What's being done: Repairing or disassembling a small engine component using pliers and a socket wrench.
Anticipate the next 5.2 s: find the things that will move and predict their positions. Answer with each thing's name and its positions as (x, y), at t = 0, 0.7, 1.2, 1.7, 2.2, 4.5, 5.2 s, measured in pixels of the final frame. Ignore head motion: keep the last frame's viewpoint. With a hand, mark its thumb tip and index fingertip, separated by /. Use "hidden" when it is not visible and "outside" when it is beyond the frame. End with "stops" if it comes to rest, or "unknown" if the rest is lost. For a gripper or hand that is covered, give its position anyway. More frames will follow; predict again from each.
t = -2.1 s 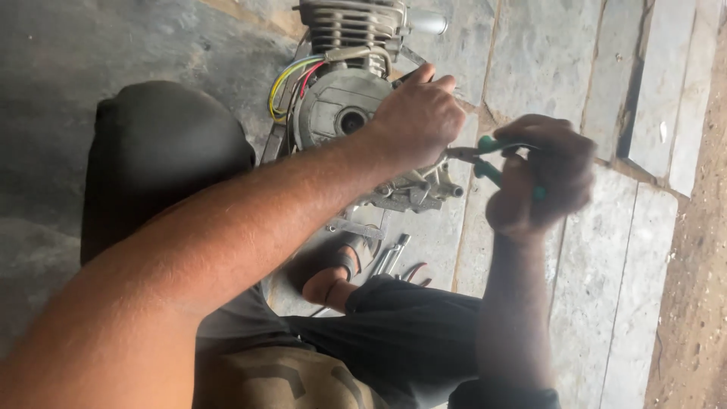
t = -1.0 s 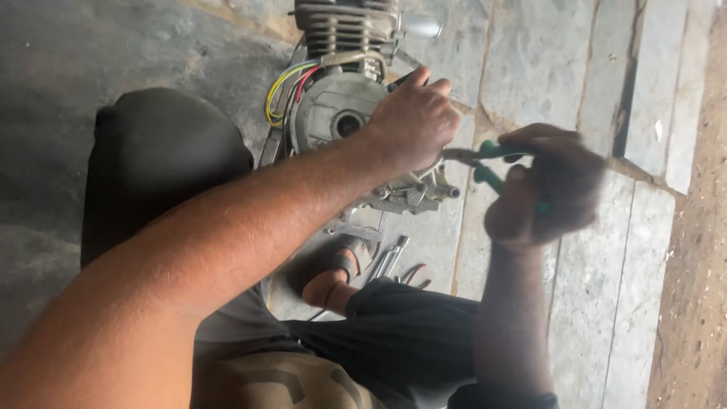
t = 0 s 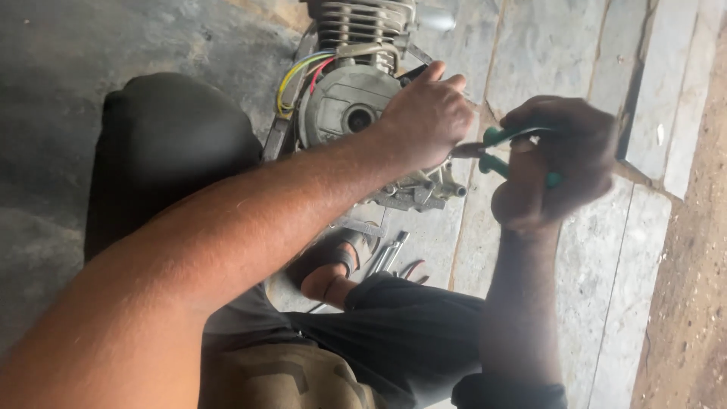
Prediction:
green-handled pliers: (500, 151) (568, 178) (516, 160) (507, 147) (585, 158) (318, 340) hidden
metal T-handle socket wrench: hidden hidden hidden hidden hidden (369, 310) (445, 291)
left hand: (447, 142)/(430, 134) (423, 124)/(423, 133) (413, 103)/(422, 112) (411, 121)/(405, 129) (404, 157)/(403, 137) unknown
right hand: (526, 137)/(533, 108) (587, 176)/(612, 154) (521, 155)/(538, 140) (524, 150)/(540, 129) (600, 176)/(633, 156) (342, 302)/(349, 314) (346, 312)/(341, 307)

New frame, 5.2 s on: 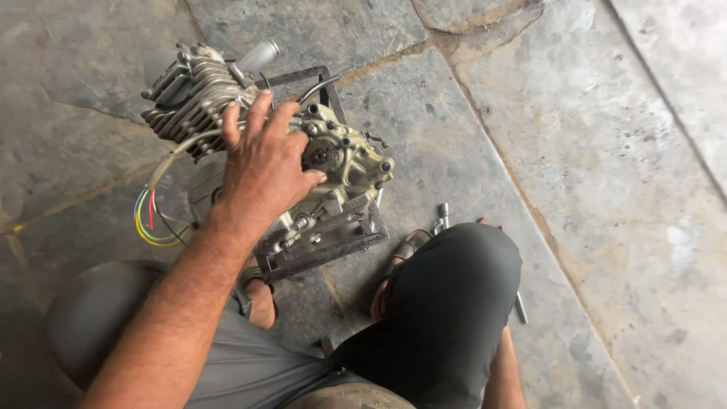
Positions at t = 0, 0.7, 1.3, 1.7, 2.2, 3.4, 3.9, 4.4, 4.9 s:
metal T-handle socket wrench: (528, 249) (630, 114) (423, 189) (422, 193) (430, 200) (430, 211) (427, 195) (455, 131) (440, 149)
left hand: (323, 180)/(299, 150) (310, 160)/(313, 157) (310, 155)/(312, 156) (310, 156)/(312, 160) (313, 151)/(313, 155) (312, 158)/(313, 158) (324, 168)/(301, 151) (342, 178)/(312, 141) (323, 174)/(324, 157)
right hand: (480, 300)/(475, 296) (572, 225)/(573, 197) (425, 177)/(383, 162) (426, 183)/(385, 166) (430, 194)/(390, 174) (432, 203)/(386, 178) (423, 206)/(378, 164) (436, 139)/(438, 95) (424, 150)/(428, 106)

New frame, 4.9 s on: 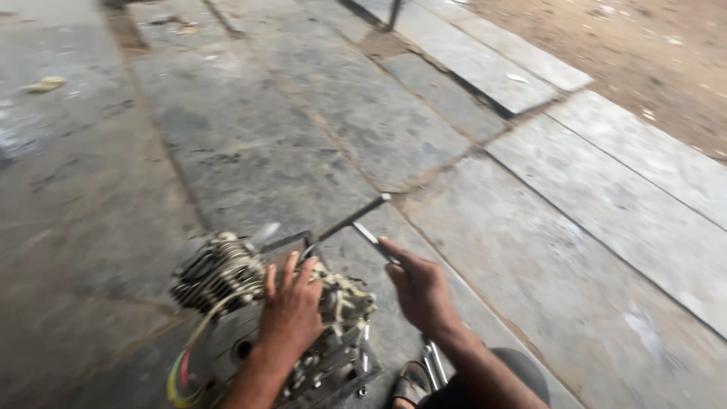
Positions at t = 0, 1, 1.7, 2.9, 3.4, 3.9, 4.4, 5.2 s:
metal T-handle socket wrench: (400, 266) (398, 260) (399, 298) (400, 296) (396, 292) stops
left hand: (314, 308)/(313, 293) (317, 311)/(290, 293) (290, 304)/(292, 299) (318, 315)/(294, 302) (321, 315)/(293, 303) (319, 314)/(291, 304) (292, 304)/(295, 299) (296, 305)/(295, 302)
right hand: (389, 269)/(384, 239) (387, 265)/(380, 237) (381, 299)/(345, 287) (390, 289)/(355, 287) (387, 288)/(351, 285) (390, 287)/(355, 285) (384, 286)/(357, 277) (382, 288)/(357, 277)

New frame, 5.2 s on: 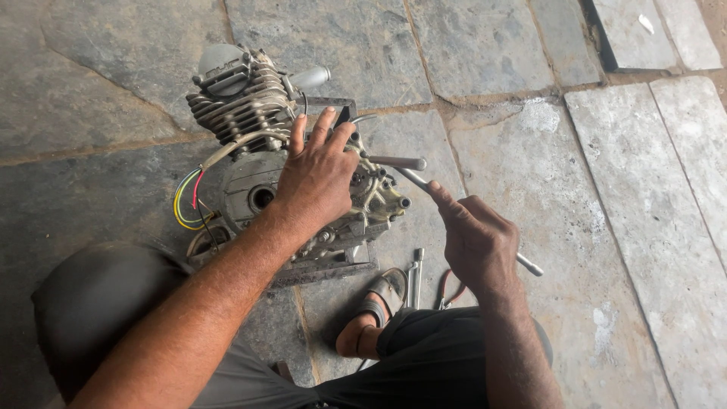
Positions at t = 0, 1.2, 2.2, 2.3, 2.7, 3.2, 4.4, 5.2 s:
metal T-handle socket wrench: (465, 218) (459, 223) (464, 227) (461, 230) (460, 232) (462, 237) (465, 223) (463, 246)
left hand: (335, 182)/(335, 177) (335, 178)/(336, 175) (357, 206)/(338, 180) (357, 206)/(338, 179) (357, 204)/(338, 178) (358, 204)/(341, 178) (347, 205)/(346, 179) (349, 197)/(340, 173)
right hand: (447, 208)/(431, 185) (447, 211)/(415, 192) (444, 213)/(429, 191) (441, 218)/(419, 196) (444, 222)/(413, 197) (447, 225)/(412, 200) (450, 221)/(451, 192) (446, 228)/(418, 205)

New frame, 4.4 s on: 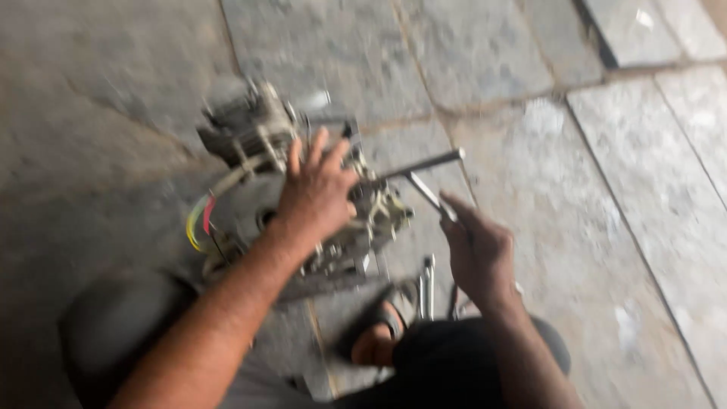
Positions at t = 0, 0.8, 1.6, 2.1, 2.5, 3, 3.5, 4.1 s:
metal T-handle socket wrench: (461, 224) (460, 245) (457, 235) (456, 237) (457, 238) (465, 220) (455, 236) (452, 236)
right hand: (448, 223)/(445, 195) (444, 229)/(415, 208) (443, 219)/(422, 202) (444, 225)/(416, 207) (445, 226)/(414, 205) (449, 211)/(444, 188) (438, 220)/(413, 201) (437, 225)/(409, 203)

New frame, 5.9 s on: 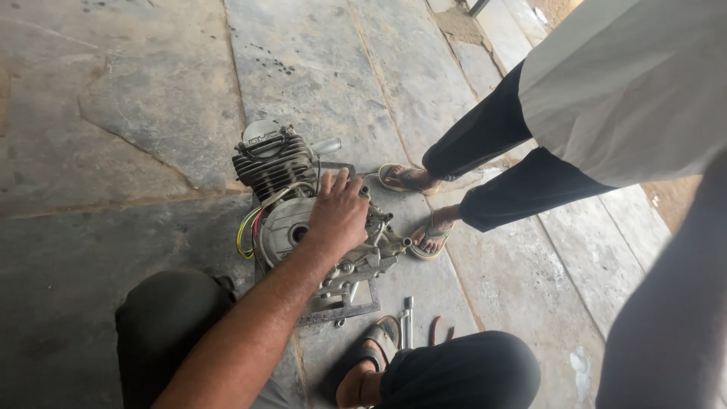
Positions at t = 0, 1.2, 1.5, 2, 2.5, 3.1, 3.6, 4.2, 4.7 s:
metal T-handle socket wrench: hidden (607, 242) (583, 227) (544, 207) (517, 217) (484, 220) (467, 217) (475, 221) (422, 211)
left hand: (352, 230)/(352, 211) (366, 234)/(359, 201) (358, 240)/(366, 199) (357, 241)/(355, 210) (359, 237)/(357, 199) (356, 229)/(352, 196) (349, 227)/(349, 203) (363, 217)/(363, 194) (378, 239)/(380, 216)

